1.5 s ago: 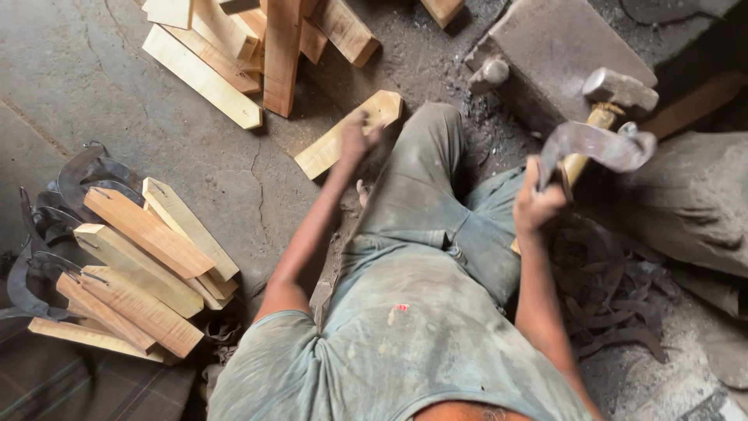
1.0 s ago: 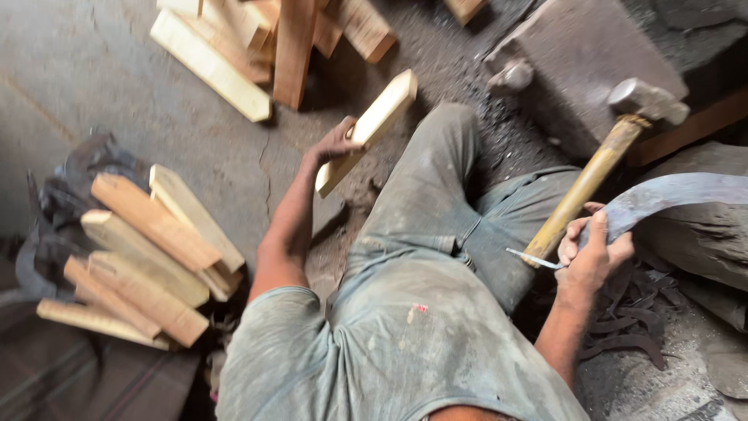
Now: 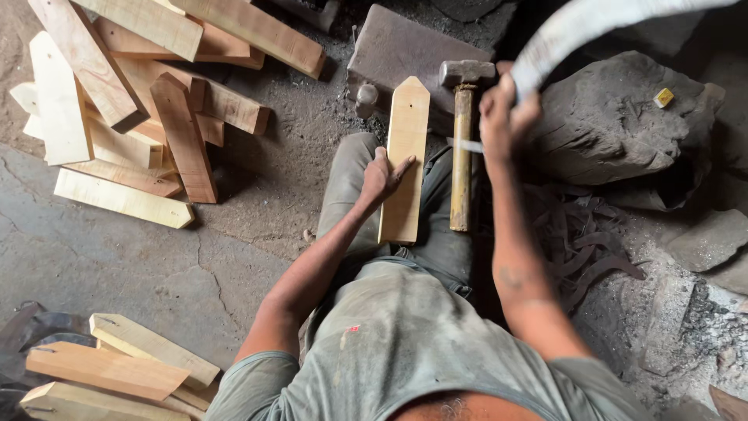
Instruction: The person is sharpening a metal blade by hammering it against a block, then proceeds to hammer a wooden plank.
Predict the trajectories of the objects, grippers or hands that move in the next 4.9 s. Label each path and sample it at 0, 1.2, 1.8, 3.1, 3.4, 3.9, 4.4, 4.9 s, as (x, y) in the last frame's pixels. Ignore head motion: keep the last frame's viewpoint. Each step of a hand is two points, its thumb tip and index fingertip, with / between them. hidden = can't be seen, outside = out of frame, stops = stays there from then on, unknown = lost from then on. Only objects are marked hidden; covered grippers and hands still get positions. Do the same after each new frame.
pale pointed wooden plank: (404, 160) (402, 171) (402, 171) (402, 171) (402, 171) (399, 166) (364, 52) (370, 53)
curved metal blade: (579, 23) (434, 14) (428, 15) (434, 10) (424, 12) outside hidden hidden
hammer with yellowish wooden handle: (463, 140) (463, 140) (452, 120) (449, 119) (452, 159) (462, 161) (455, 168) outside
left hand: (410, 160)/(386, 159) (392, 43)/(369, 28) outside (436, 2)/outside (435, 18)/(423, 6) (378, 126)/(415, 145) (388, 91)/(405, 27) (394, 89)/(414, 34)
right hand: (506, 78)/(497, 70) (418, 54)/(431, 55) (451, 99)/(446, 107) (437, 133)/(442, 143) (437, 152)/(453, 151) (444, 152)/(454, 155) (436, 154)/(445, 160) outside/(609, 13)

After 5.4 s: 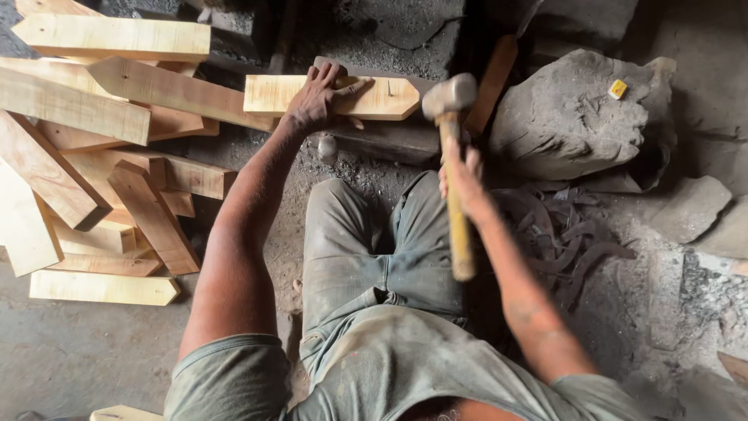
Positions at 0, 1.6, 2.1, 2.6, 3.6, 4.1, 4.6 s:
pale pointed wooden plank: (332, 97) (426, 122) (328, 47) (314, 51) (308, 40) (349, 60) (375, 93)
curved metal blade: hidden (264, 148) (236, 142) (253, 165) (313, 178) (482, 111) (487, 141)
hammer with yellowish wooden handle: (455, 164) (433, 230) (437, 200) (450, 167) (534, 267) (528, 301) (514, 307)
left hand: (361, 134)/(370, 79) (424, 151)/(400, 143) (344, 2)/outside outside/(309, 7) outside (291, 47)/(299, 36) (343, 89)/(328, 112)
right hand: (446, 147)/(450, 165) (472, 124)/(506, 76) (434, 161)/(453, 144) (431, 163)/(442, 162) (505, 252)/(516, 254) (496, 289)/(508, 284) (482, 297)/(488, 303)

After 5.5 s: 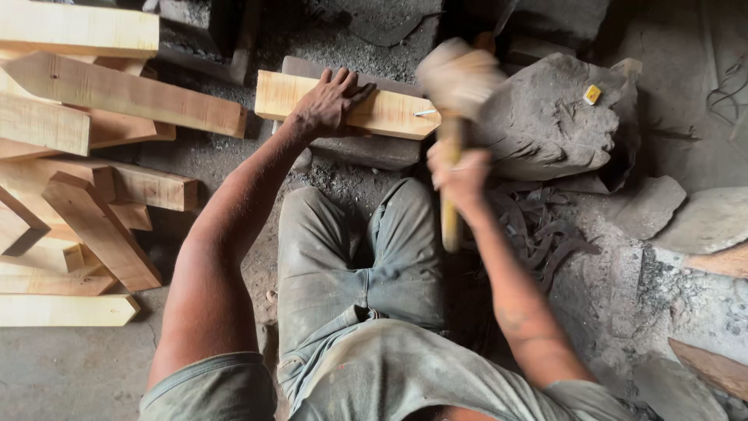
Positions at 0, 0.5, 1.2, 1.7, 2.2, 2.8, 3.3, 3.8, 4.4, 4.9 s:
pale pointed wooden plank: (348, 105) (350, 98) (346, 96) (348, 97) (351, 98) (355, 99) (365, 99) (359, 97) (355, 177) (298, 222)
curved metal blade: hidden hidden hidden hidden hidden hidden hidden hidden (462, 95) (366, 99)
hammer with yellowish wooden handle: (455, 134) (665, 90) (653, 119) (473, 140) (578, 88) (619, 79) (626, 105) (500, 196) (519, 267) (525, 196)
left hand: (366, 119)/(379, 69) (372, 132)/(377, 79) (368, 129)/(371, 77) (360, 124)/(371, 70) (365, 125)/(370, 71) (373, 128)/(375, 68) (381, 128)/(388, 76) (361, 119)/(388, 71) (373, 170)/(352, 162) (305, 211)/(303, 221)
right hand: (435, 145)/(433, 155) (597, 69)/(596, 78) (537, 114)/(551, 114) (450, 150)/(457, 153) (472, 110)/(488, 104) (549, 64)/(561, 66) (566, 99)/(565, 107) (476, 195)/(483, 196) (491, 262)/(499, 263) (516, 238)/(479, 216)

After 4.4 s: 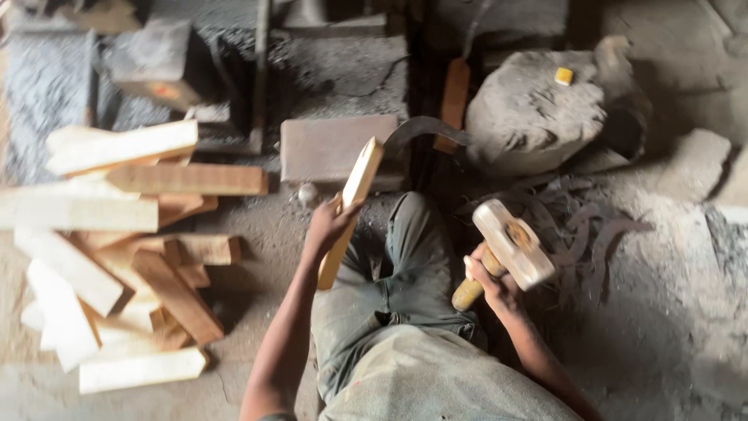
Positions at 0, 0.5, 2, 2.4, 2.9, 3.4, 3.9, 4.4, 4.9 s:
pale pointed wooden plank: (348, 213) (307, 261) (275, 260) (314, 270) (341, 255) (357, 239) (344, 241) (325, 226) (318, 235)
curved metal blade: (423, 125) (345, 147) (297, 149) (284, 133) (319, 120) (339, 113) (326, 115) (313, 129) (299, 137)
hammer with yellowish wooden handle: (493, 260) (432, 175) (331, 163) (412, 188) (418, 185) (418, 179) (415, 183) (373, 161) (346, 171)
left hand: (360, 204)/(345, 202) (310, 250)/(313, 261) (273, 241)/(278, 242) (285, 243)/(316, 243) (321, 237)/(350, 237) (341, 222)/(347, 234) (363, 230)/(330, 206) (335, 222)/(328, 217) (327, 234)/(323, 227)
right hand: (469, 260)/(476, 260) (436, 218)/(419, 212) (337, 177)/(347, 197) (402, 196)/(419, 213) (408, 200)/(424, 208) (408, 197)/(425, 203) (406, 199)/(423, 186) (378, 167)/(374, 186) (342, 174)/(356, 190)

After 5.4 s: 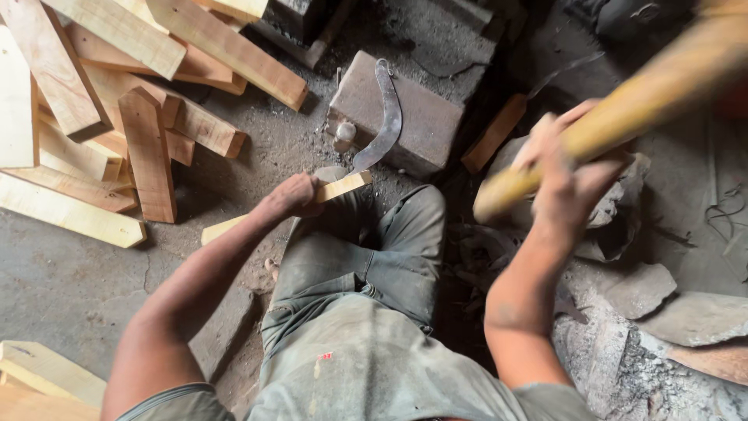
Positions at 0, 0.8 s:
pale pointed wooden plank: (286, 206) (270, 219)
curved metal blade: (392, 117) (387, 133)
hammer with yellowish wooden handle: (619, 117) (531, 61)
left hand: (317, 195)/(311, 195) (304, 215)/(314, 205)
right hand: (538, 136)/(548, 134) (443, 98)/(448, 97)

